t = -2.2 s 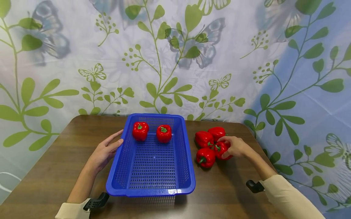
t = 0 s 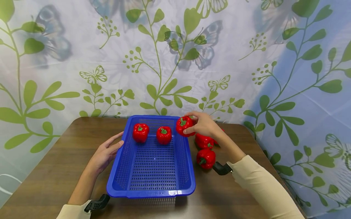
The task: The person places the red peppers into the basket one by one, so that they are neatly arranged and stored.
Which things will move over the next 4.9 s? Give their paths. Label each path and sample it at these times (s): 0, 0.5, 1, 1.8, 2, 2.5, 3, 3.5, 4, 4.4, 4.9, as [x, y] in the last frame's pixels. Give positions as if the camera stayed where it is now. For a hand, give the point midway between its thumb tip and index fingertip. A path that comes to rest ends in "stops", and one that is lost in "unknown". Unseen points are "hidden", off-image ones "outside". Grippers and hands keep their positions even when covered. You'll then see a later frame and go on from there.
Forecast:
red bell pepper: [185, 126] [168, 127] [155, 133] [143, 140] [142, 143] [140, 145] stops
right hand: [186, 124] [169, 125] [156, 130] [145, 138] [145, 140] [143, 143] [144, 146] [144, 147] [144, 147] [150, 141] [165, 132]

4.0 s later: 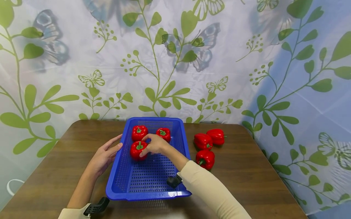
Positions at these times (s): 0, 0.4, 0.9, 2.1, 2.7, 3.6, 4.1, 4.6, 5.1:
right hand: [143, 149] [149, 143] [164, 134] [200, 145] [205, 156] [205, 159] [205, 160] [206, 158] [207, 154]

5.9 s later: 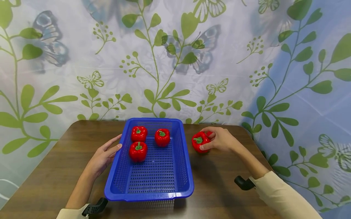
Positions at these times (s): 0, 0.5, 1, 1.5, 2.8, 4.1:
red bell pepper: [201, 142] [189, 134] [175, 136] [165, 139] [160, 151] [159, 153]
right hand: [203, 140] [192, 132] [177, 132] [170, 136] [162, 149] [161, 151]

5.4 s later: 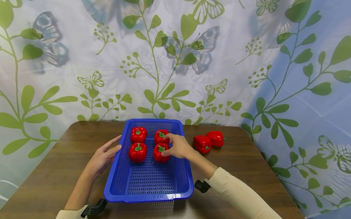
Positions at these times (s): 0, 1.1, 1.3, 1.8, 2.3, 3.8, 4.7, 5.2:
red bell pepper: [215, 139] [215, 139] [215, 139] [215, 139] [215, 139] [214, 138] [219, 135] [218, 127]
right hand: [165, 147] [206, 127] [212, 127] [222, 129] [225, 131] [223, 138] [228, 134] [226, 124]

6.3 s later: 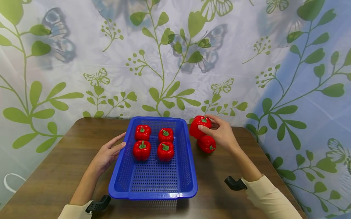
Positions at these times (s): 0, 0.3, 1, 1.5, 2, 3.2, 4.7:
red bell pepper: [201, 127] [191, 130] [168, 138] [153, 147] [144, 158] [139, 167] [140, 169]
right hand: [205, 121] [195, 124] [169, 135] [154, 144] [143, 155] [138, 166] [142, 166]

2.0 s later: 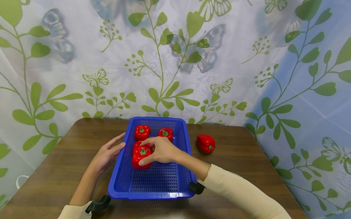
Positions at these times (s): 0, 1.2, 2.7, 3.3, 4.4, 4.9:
red bell pepper: [143, 158] [138, 166] [139, 168] stops
right hand: [142, 155] [137, 165] [141, 165] [159, 153] [197, 139] [209, 136]

